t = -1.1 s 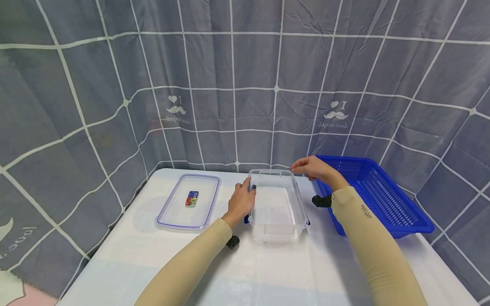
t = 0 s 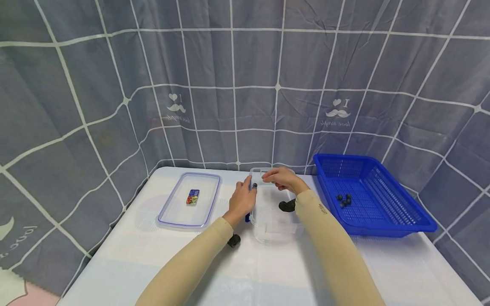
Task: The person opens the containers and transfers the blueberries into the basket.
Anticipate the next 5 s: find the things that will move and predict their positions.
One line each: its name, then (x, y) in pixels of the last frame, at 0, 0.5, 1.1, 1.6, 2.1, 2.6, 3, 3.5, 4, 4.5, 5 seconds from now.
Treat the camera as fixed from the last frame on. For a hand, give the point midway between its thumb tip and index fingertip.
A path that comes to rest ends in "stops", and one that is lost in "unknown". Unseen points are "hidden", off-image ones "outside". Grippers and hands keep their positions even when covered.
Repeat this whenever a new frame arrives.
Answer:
dark blueberry: hidden hidden hidden hidden hidden hidden hidden hidden (257, 179) (269, 172) (286, 165)
right hand: (260, 179) (256, 185) (254, 188) (254, 189) (253, 189) (254, 189) (253, 191) (254, 188) (256, 180) (267, 172) (286, 166)

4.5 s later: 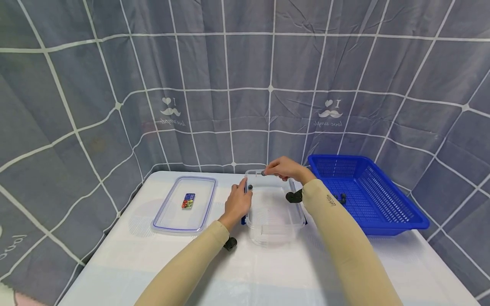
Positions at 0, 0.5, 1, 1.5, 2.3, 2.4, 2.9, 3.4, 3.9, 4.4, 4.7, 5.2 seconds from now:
dark blueberry: (263, 173) (281, 166) (303, 164) (324, 171) (342, 187) (344, 190) hidden hidden hidden hidden (341, 210) (341, 210)
right hand: (262, 173) (280, 166) (302, 164) (325, 172) (345, 191) (347, 192) (342, 188) (315, 173) (291, 168) (270, 169) (261, 173) (254, 181)

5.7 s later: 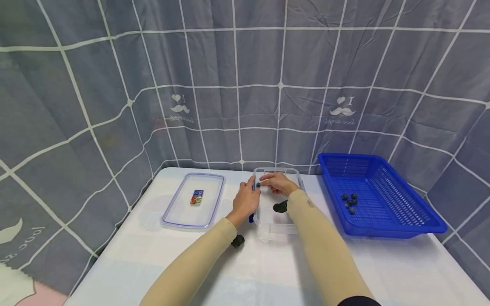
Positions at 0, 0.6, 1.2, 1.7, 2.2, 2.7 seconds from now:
dark blueberry: (258, 184) (258, 184) (258, 186) (259, 186) (266, 177) hidden

